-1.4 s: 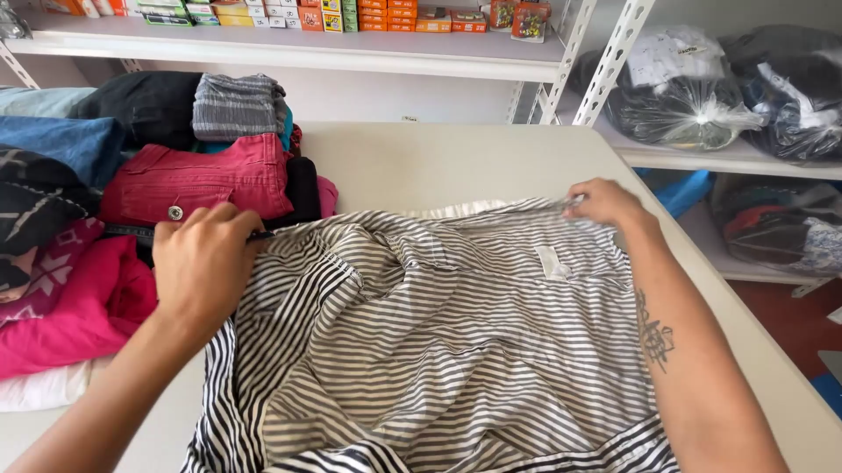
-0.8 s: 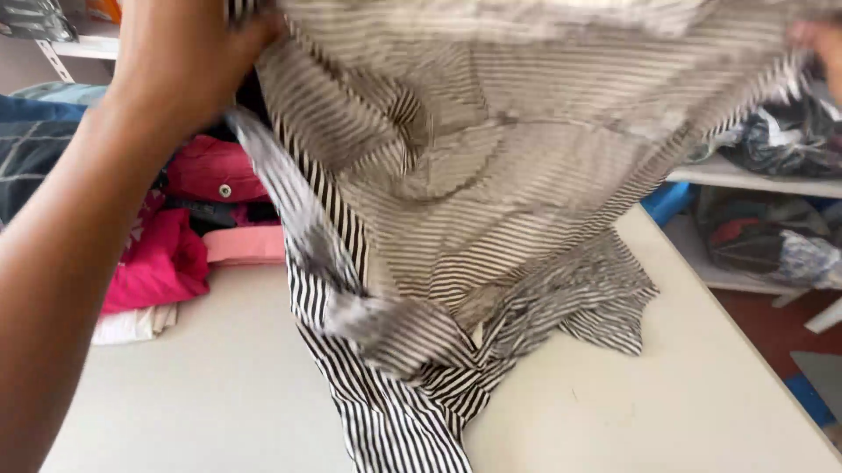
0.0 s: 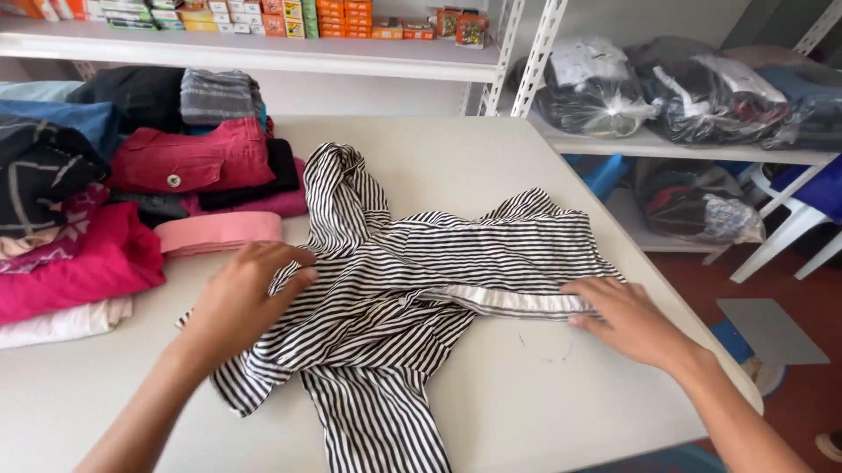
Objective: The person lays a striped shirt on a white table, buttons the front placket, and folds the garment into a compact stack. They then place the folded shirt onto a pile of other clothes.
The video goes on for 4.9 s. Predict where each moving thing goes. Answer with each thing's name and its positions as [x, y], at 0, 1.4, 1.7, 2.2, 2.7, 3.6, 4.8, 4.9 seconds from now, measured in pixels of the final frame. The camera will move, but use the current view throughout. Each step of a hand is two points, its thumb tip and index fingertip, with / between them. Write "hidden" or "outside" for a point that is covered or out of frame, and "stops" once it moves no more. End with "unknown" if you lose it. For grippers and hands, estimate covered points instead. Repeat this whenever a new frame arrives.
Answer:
black and white striped shirt: [401, 289] [412, 300] [408, 293] [394, 281] [416, 320] [428, 284] [481, 167] [487, 166]
left hand: [309, 273]/[309, 261] [328, 387]/[349, 292] [282, 306]/[297, 297] [271, 242]/[266, 199] [310, 407]/[352, 400] [349, 359]/[351, 256] [275, 48]/[309, 19] [279, 41]/[304, 16]
right hand: [575, 316]/[568, 296] [540, 340]/[534, 311] [583, 303]/[570, 290] [519, 221]/[520, 210] [610, 373]/[602, 354] [502, 353]/[483, 331] [625, 88]/[619, 74] [629, 85]/[626, 70]

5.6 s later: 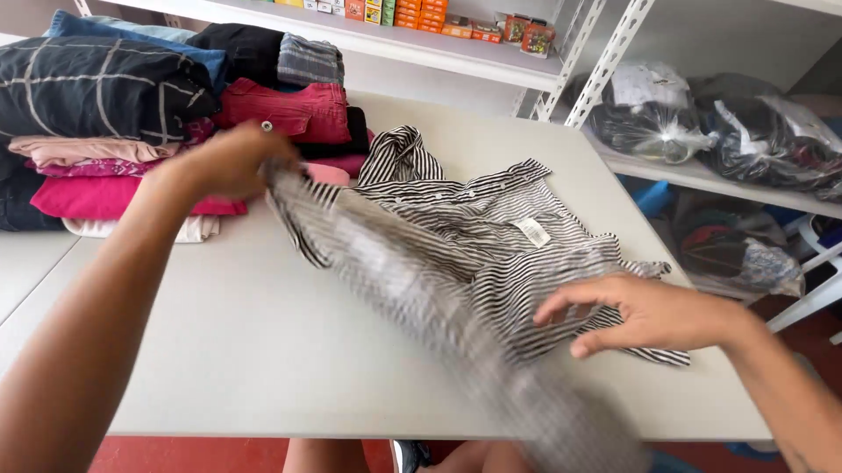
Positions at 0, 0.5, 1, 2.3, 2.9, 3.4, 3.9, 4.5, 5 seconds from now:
black and white striped shirt: [467, 263] [453, 295] [471, 295] [465, 307] [468, 310] [473, 296] [480, 297] stops
left hand: [263, 175]/[301, 176] [397, 349]/[384, 322] [336, 347]/[363, 329] [359, 332]/[340, 331] [344, 342]/[362, 291] [344, 279]/[373, 255] [342, 272]/[319, 279] [324, 280]/[320, 258] [301, 231]/[290, 215]
right hand: [569, 336]/[542, 304] [593, 291]/[590, 257] [688, 291]/[705, 278] [631, 310]/[632, 298] [518, 331]/[538, 330] [633, 310]/[671, 308] [662, 299]/[672, 283] [650, 278]/[657, 282] [639, 277]/[645, 273]

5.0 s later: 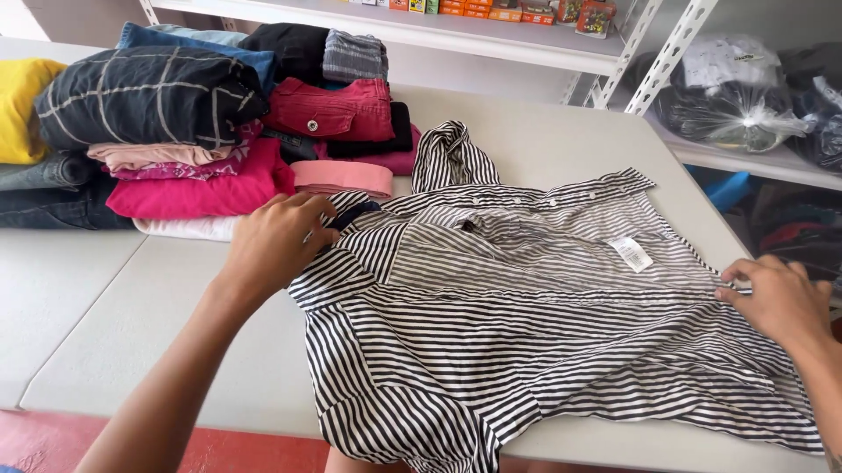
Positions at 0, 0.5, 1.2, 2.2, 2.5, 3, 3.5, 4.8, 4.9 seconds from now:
black and white striped shirt: [526, 309] [517, 309] [509, 306] [528, 311] [529, 308] [522, 303] stops
left hand: [342, 234]/[332, 218] [457, 281]/[453, 276] [461, 323]/[462, 293] [476, 311]/[487, 306] [480, 318]/[490, 310] [502, 280]/[506, 274] [502, 270]/[504, 265] [495, 259]/[498, 259] [494, 258]/[496, 259]
right hand: [714, 288]/[721, 283] [543, 225]/[541, 221] [509, 182]/[508, 166] [508, 278]/[513, 270] [512, 277]/[514, 271] [517, 266]/[515, 260] [516, 260]/[512, 257] [496, 273]/[510, 259] [495, 273]/[505, 259]

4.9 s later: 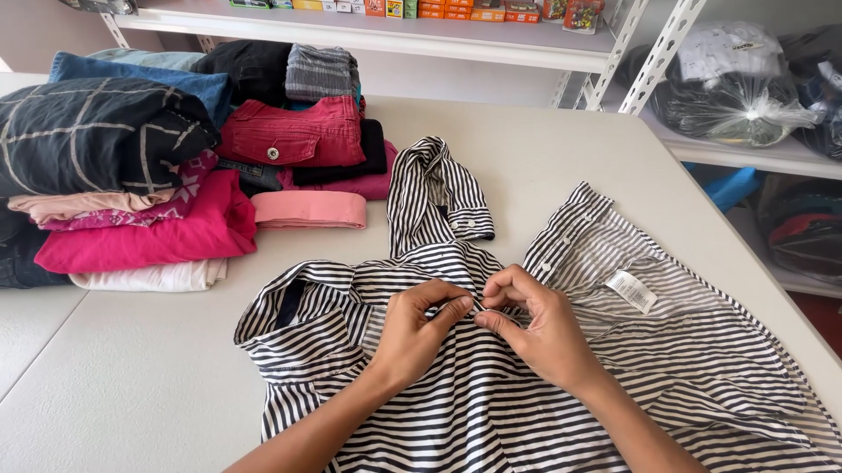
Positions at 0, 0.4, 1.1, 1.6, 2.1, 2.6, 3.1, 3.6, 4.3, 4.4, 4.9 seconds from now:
left hand: [472, 301]/[475, 301] [467, 294]/[473, 299] [463, 300]/[464, 308] [464, 299]/[467, 305] [467, 297]/[471, 302] [467, 297]/[469, 302] [473, 300]/[472, 303] [473, 312]/[465, 303] [472, 306]/[472, 323] stops
right hand: [474, 318]/[484, 301] [471, 311]/[475, 300] [475, 307]/[469, 300] [477, 313]/[474, 300] [476, 313]/[479, 305] [480, 313]/[491, 308] [482, 306]/[506, 301] [482, 308]/[473, 295] [475, 313]/[480, 309] stops

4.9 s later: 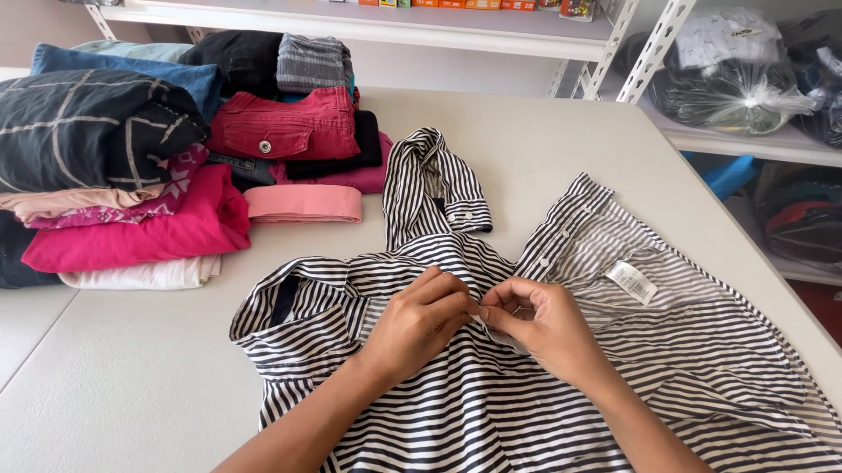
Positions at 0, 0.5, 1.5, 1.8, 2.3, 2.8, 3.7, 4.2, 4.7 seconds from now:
left hand: [474, 304]/[469, 316] [469, 306]/[466, 298] [471, 307]/[474, 298] [471, 305]/[477, 296] [473, 307]/[475, 299] [472, 300]/[472, 298] [473, 292]/[470, 291] [469, 292]/[470, 289] [462, 283]/[463, 291]
right hand: [476, 315]/[478, 307] [475, 309]/[471, 295] [481, 301]/[474, 295] [494, 299]/[478, 295] [489, 292]/[509, 288] [490, 288]/[494, 277] [485, 292]/[474, 290] [480, 298]/[475, 297] [474, 297]/[470, 293]

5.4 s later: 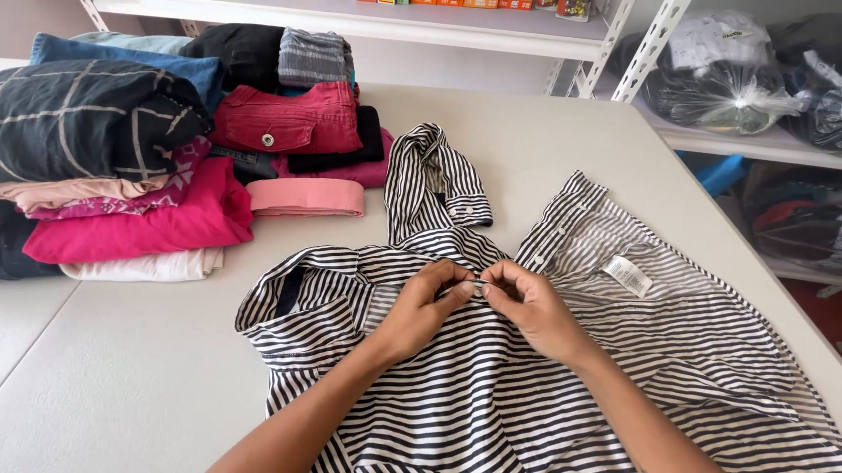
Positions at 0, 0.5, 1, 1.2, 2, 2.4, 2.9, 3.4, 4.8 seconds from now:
black and white striped shirt: [509, 344] [518, 347] [527, 346] [524, 347] stops
left hand: [479, 286]/[475, 286] [460, 308]/[469, 278] [498, 310]/[487, 303] [504, 315]/[495, 303] [506, 312]/[506, 307] [505, 304]/[502, 301] [505, 305]/[500, 298] [502, 293]/[503, 287] [489, 281]/[492, 280]
right hand: [474, 289]/[471, 292] [487, 304]/[485, 292] [526, 307]/[527, 308] [521, 286]/[521, 297] [512, 295]/[503, 287] [506, 296]/[502, 286] [511, 294]/[509, 283] [505, 293]/[509, 283] [494, 284]/[495, 279]

